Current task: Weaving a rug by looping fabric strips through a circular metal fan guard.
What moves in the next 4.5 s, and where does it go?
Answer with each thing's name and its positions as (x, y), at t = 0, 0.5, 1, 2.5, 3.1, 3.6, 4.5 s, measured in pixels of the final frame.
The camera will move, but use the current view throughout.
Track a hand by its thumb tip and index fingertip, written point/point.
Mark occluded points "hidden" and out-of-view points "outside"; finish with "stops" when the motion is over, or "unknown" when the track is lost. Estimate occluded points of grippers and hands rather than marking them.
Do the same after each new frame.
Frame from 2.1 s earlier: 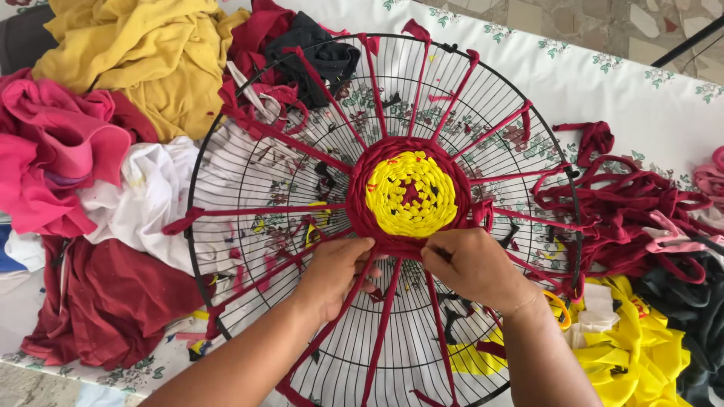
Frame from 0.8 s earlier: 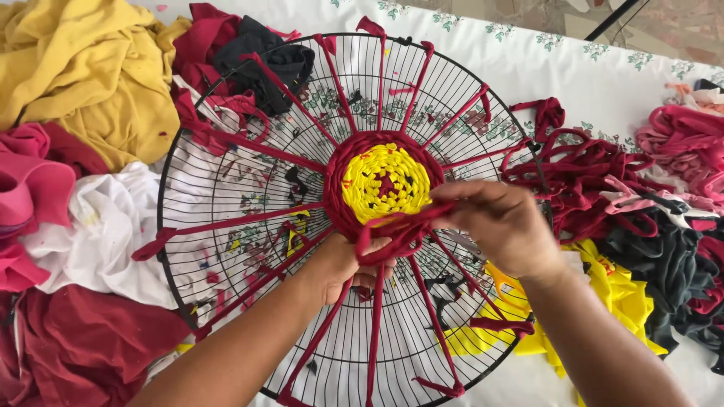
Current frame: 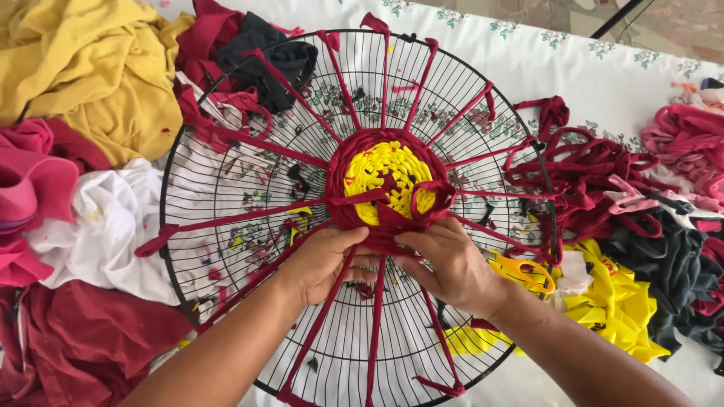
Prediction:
dark red fabric weaving strip: (413, 209) (415, 210) (376, 234) (479, 209) (469, 206) (484, 203) (468, 197)
left hand: (366, 228)/(377, 240) (392, 247)/(391, 248) (388, 261)/(388, 254) (380, 252)/(381, 250) (365, 222)/(371, 236) (386, 230)/(384, 250) (396, 256)/(389, 251)
right hand: (398, 259)/(399, 239) (398, 268)/(393, 261) (404, 231)/(354, 213) (514, 189)/(517, 185) (470, 232)/(465, 225) (415, 244)/(421, 240) (433, 252)/(437, 260)

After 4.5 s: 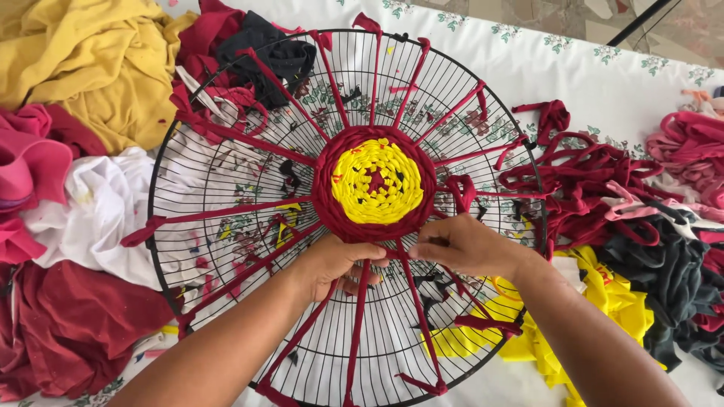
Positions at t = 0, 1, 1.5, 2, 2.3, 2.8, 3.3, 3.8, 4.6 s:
dark red fabric weaving strip: (459, 198) (453, 199) (454, 197) (445, 201) (443, 205) (443, 206) (449, 200) (475, 170) (502, 186)
left hand: (385, 254)/(380, 250) (375, 226)/(376, 219) (334, 219)/(330, 235) (298, 156)/(296, 158) (322, 158)/(319, 163) (356, 175)/(349, 162) (353, 174)/(331, 175) (446, 177)/(443, 167) (460, 198)/(458, 201)
right hand: (421, 252)/(425, 260) (440, 229)/(436, 223) (463, 209)/(457, 199) (456, 209)/(454, 200) (456, 209)/(452, 202) (455, 211)/(449, 205) (461, 206)/(460, 202) (490, 186)/(484, 178) (516, 161)/(515, 150)

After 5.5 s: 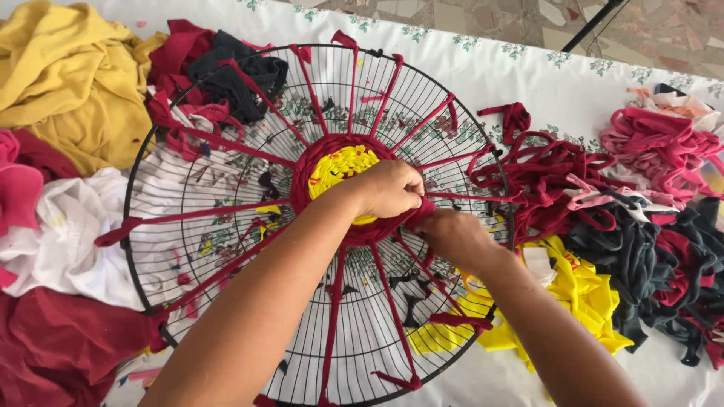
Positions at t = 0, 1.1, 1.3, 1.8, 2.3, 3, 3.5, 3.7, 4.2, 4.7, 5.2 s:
dark red fabric weaving strip: (422, 210) (435, 176) (431, 167) (418, 175) (405, 158) (447, 156) (430, 168) (429, 164) (401, 138) (371, 83) (408, 119)
left hand: (417, 203)/(414, 208) (407, 206)/(415, 188) (404, 208)/(405, 205) (392, 206)/(402, 216) (414, 192)/(406, 189) (412, 180)/(408, 180) (408, 181)/(411, 171) (416, 162)/(412, 139) (371, 96)/(376, 92) (339, 31)/(343, 8) (423, 150)/(400, 128)
right hand: (428, 235)/(422, 235) (448, 179)/(422, 160) (424, 222)/(414, 206) (420, 206)/(423, 211) (405, 177)/(421, 179) (466, 143)/(456, 124) (430, 174)/(425, 166) (437, 175)/(442, 149) (434, 179)/(423, 174) (395, 160)/(394, 159) (427, 123)/(429, 124)

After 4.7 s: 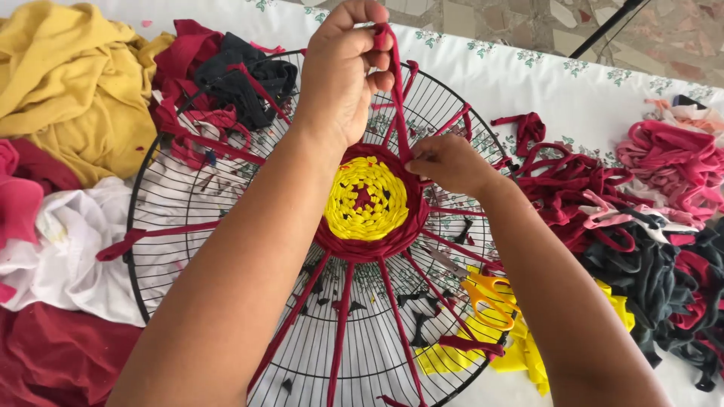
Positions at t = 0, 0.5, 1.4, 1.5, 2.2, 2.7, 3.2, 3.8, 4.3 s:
dark red fabric weaving strip: (398, 90) (431, 126) (422, 129) (435, 135) (410, 151) (389, 135) (354, 127) (367, 103) (340, 106)
left hand: (373, 39)/(380, 16) (447, 159)/(422, 135) (405, 125)/(410, 108) (435, 121)/(442, 112) (394, 140)/(401, 127) (360, 122)/(364, 121) (328, 127)/(332, 112) (351, 77)/(346, 92) (318, 89)/(322, 91)
right hand: (415, 168)/(414, 166) (449, 131)/(451, 132) (432, 133)/(434, 115) (441, 130)/(445, 112) (417, 168)/(415, 152) (417, 171)/(415, 157) (409, 169)/(408, 156) (418, 150)/(416, 152) (376, 125)/(381, 96)

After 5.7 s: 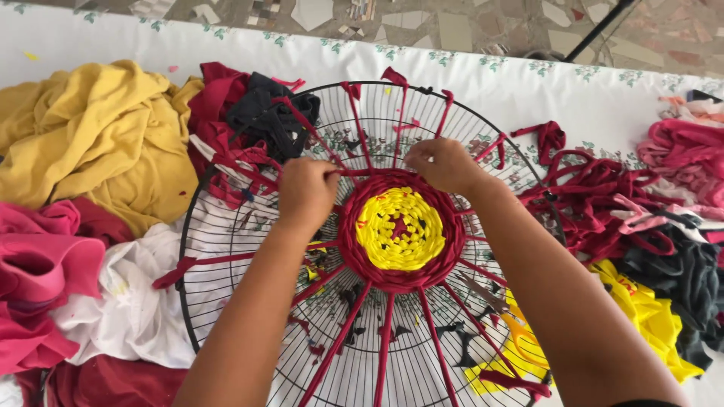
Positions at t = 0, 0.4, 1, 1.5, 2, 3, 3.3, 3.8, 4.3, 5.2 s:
dark red fabric weaving strip: (356, 172) (352, 180) (342, 191) (310, 217) (320, 231) (321, 247) (321, 245) (337, 248) (323, 250) (325, 248)
left hand: (335, 178)/(334, 172) (324, 189)/(323, 192) (323, 194)/(325, 201) (296, 219)/(294, 224) (304, 220)/(317, 218) (329, 234)/(338, 227) (319, 229)/(335, 214) (329, 260)/(337, 234) (315, 256)/(322, 244) (313, 254)/(320, 239)
right hand: (413, 163)/(410, 159) (391, 170)/(391, 169) (365, 178)/(351, 158) (335, 215)/(323, 214) (336, 239)/(332, 238) (340, 259)/(320, 253) (329, 262)/(325, 245) (344, 254)/(335, 246) (508, 206)/(501, 199) (530, 187)/(513, 185)

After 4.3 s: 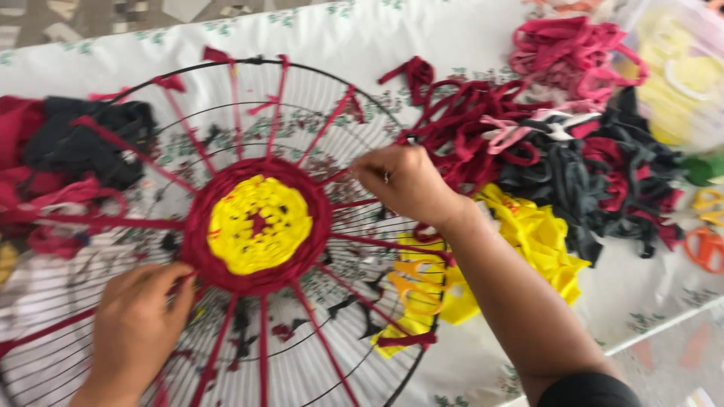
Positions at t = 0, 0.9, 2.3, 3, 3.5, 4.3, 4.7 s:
long dark red fabric strip: hidden (422, 142) (164, 206) (284, 178) (97, 148) (363, 191) (359, 173)
left hand: (183, 284)/(184, 270) (174, 284)/(173, 267) (70, 214)/(76, 203) (266, 184)/(268, 189) (56, 107)/(43, 97) (377, 169)/(369, 189) (351, 149)/(360, 167)
right hand: (364, 174)/(355, 169) (411, 142)/(395, 144) (274, 192)/(295, 205) (325, 199)/(326, 180) (373, 164)/(374, 162) (416, 166)/(414, 153) (374, 207)/(365, 185)

